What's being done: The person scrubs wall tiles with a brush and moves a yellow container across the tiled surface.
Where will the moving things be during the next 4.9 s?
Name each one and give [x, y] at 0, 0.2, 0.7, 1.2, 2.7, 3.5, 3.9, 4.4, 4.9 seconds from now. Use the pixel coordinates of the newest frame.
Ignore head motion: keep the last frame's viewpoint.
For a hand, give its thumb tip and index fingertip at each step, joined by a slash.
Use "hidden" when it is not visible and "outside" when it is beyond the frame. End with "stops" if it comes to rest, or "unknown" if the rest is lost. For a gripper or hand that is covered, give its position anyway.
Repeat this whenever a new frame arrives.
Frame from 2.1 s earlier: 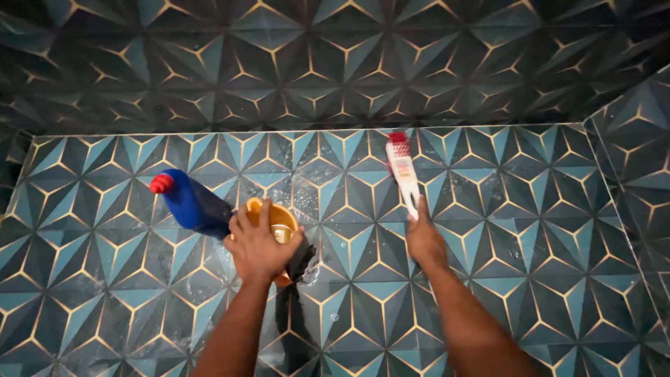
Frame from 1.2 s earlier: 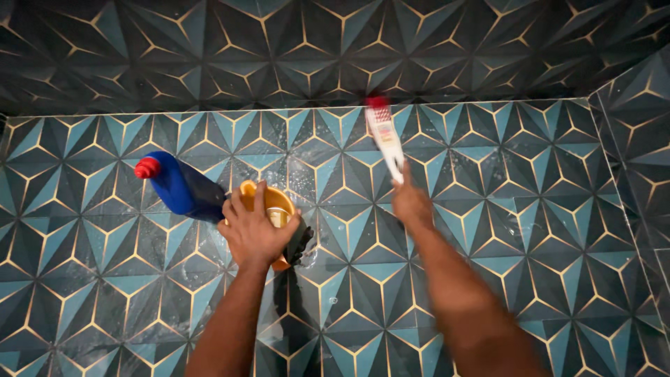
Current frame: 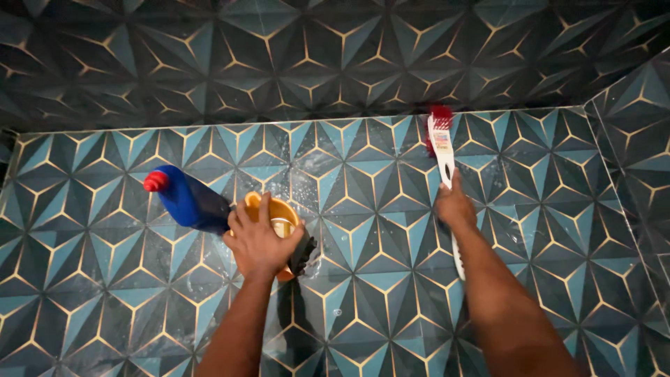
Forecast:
white scrub brush with red bristles: [446, 165] [419, 161] [381, 164] [442, 187] [604, 200] [586, 206] [497, 228] [418, 197] [492, 194]
yellow plastic mug: [271, 227] [273, 226] [274, 225] [272, 226] [460, 281] [401, 260] [359, 229] [348, 211] [349, 201]
left hand: [302, 224]/[265, 193] [302, 224]/[265, 192] [302, 225]/[267, 190] [301, 224]/[266, 192] [513, 312]/[476, 199] [451, 288]/[401, 198] [392, 246]/[357, 189] [377, 222]/[347, 180] [378, 212]/[348, 170]
right hand: [442, 184]/[460, 167] [415, 182]/[431, 163] [384, 187]/[390, 166] [440, 211]/[457, 191] [625, 220]/[593, 228] [566, 235]/[566, 209] [498, 253]/[494, 241] [424, 229]/[427, 214] [488, 233]/[506, 204]

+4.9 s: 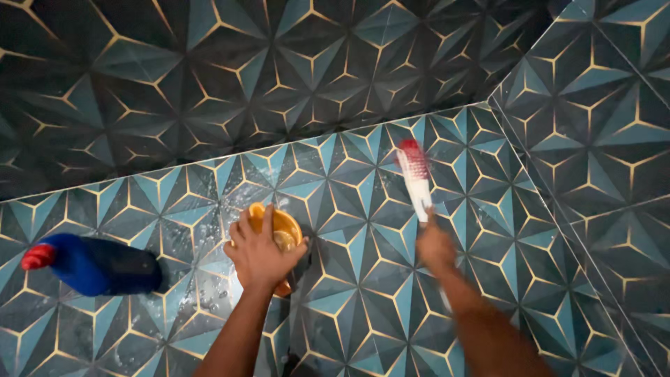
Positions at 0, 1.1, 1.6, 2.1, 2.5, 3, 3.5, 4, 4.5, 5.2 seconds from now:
white scrub brush with red bristles: [422, 199] [381, 176] [383, 190] [386, 197] [410, 205] [361, 212] [461, 191] [350, 196] [449, 164] [331, 188]
right hand: [425, 237]/[436, 206] [389, 207]/[392, 180] [391, 224]/[395, 195] [397, 229]/[403, 197] [413, 232]/[421, 206] [372, 246]/[375, 215] [456, 213]/[473, 195] [363, 226]/[366, 205] [442, 183]/[454, 170] [344, 213]/[344, 193]

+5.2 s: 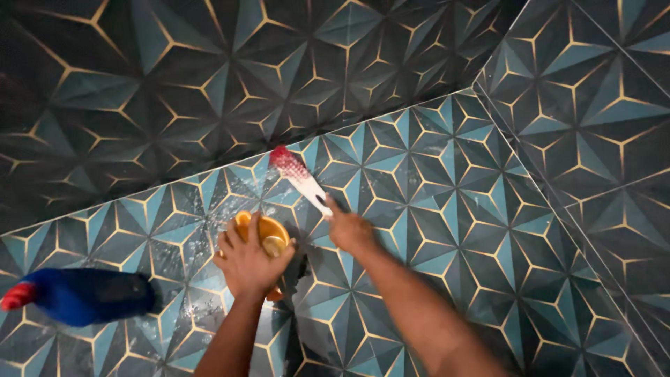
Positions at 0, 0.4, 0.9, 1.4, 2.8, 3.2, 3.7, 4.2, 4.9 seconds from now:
white scrub brush with red bristles: [315, 195] [421, 161] [330, 211] [343, 212] [379, 190] [458, 184] [526, 126] outside hidden
yellow plastic mug: [263, 243] [262, 243] [261, 243] [260, 244] [262, 244] [263, 246] [280, 232] outside hidden
left hand: [294, 244]/[253, 213] [293, 243]/[253, 212] [292, 244]/[252, 213] [293, 245]/[252, 213] [293, 244]/[254, 213] [298, 246]/[255, 210] [329, 245]/[270, 182] unknown
right hand: [330, 219]/[329, 198] [423, 182]/[435, 163] [341, 236]/[344, 210] [348, 239]/[353, 214] [395, 237]/[394, 200] [464, 207]/[474, 183] [537, 174]/[543, 148] outside unknown

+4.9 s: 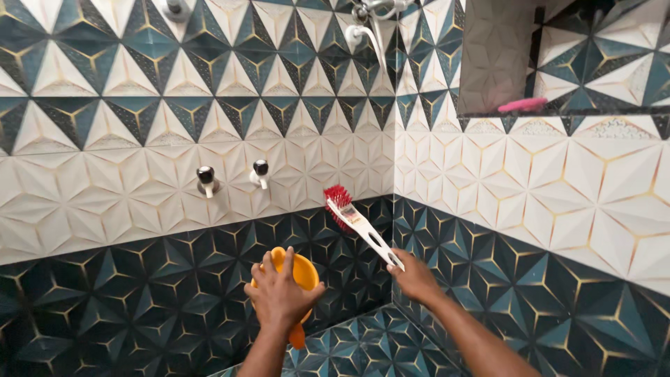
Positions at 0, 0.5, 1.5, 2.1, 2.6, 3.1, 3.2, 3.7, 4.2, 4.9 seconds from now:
white scrub brush with red bristles: [375, 241] [400, 297] [374, 356] [405, 329] [372, 333] [397, 321] [395, 328] [395, 335] [360, 348] [394, 341]
yellow plastic mug: [292, 279] [316, 316] [322, 354] stops
left hand: [321, 288]/[289, 247] [338, 324]/[314, 293] [338, 360]/[322, 338] stops
right hand: [388, 266]/[390, 250] [409, 321]/[410, 309] outside/[380, 360] [405, 345]/[413, 336] [377, 351]/[380, 338] [398, 337]/[405, 323] [396, 348]/[402, 334] [397, 357]/[404, 340] [365, 371]/[368, 351] [398, 363]/[402, 345]

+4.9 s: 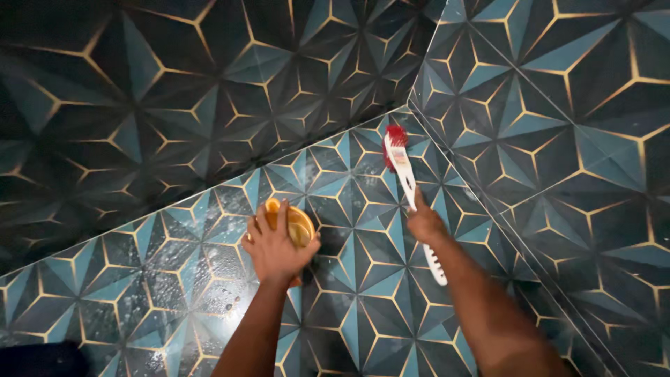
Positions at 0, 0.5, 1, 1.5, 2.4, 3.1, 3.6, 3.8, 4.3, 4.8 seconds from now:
white scrub brush with red bristles: [406, 181] [363, 231] [438, 191] [467, 210] [417, 239] [446, 250] [438, 242] [434, 240] [454, 226] [370, 221]
yellow plastic mug: [287, 231] [283, 243] [269, 245] [274, 286] [316, 249] [303, 254] [304, 255] [297, 248] [304, 247] [306, 237]
left hand: [318, 239]/[284, 200] [319, 254]/[277, 212] [319, 264]/[258, 202] [328, 303]/[263, 240] [347, 266]/[318, 220] [333, 268]/[302, 224] [338, 277]/[308, 224] [330, 271]/[302, 216] [335, 264]/[305, 217] [334, 251]/[308, 208]
right hand: [408, 214]/[417, 187] [375, 258]/[380, 225] [454, 235]/[452, 220] [479, 253]/[476, 238] [431, 270]/[435, 255] [457, 286]/[460, 272] [447, 273]/[447, 260] [441, 272]/[445, 257] [453, 252]/[456, 239] [380, 244]/[387, 231]

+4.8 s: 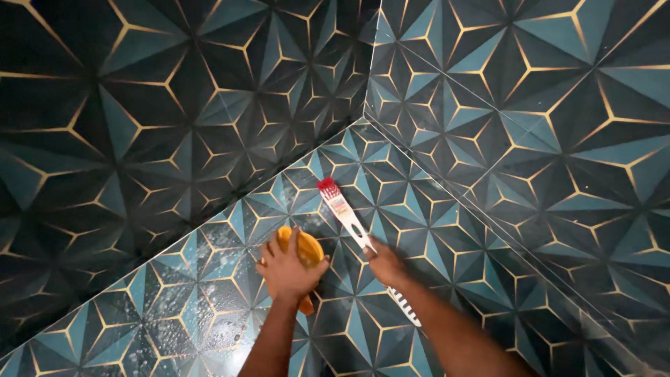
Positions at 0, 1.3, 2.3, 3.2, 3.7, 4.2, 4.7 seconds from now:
white scrub brush with red bristles: [354, 227] [401, 231] [383, 230] [378, 239] [347, 250] [409, 209] [326, 221]
yellow plastic mug: [298, 254] [297, 255] [292, 263] [292, 263] [298, 256] [294, 253] [258, 239]
left hand: [327, 261]/[295, 228] [327, 262]/[295, 228] [354, 291]/[336, 286] [355, 296]/[336, 285] [326, 266]/[287, 228] [325, 264]/[284, 229] [289, 234]/[251, 209]
right hand: [367, 247]/[371, 234] [418, 250]/[416, 234] [399, 257]/[396, 226] [390, 264]/[393, 236] [356, 275]/[361, 250] [410, 232]/[420, 216] [338, 239]/[346, 218]

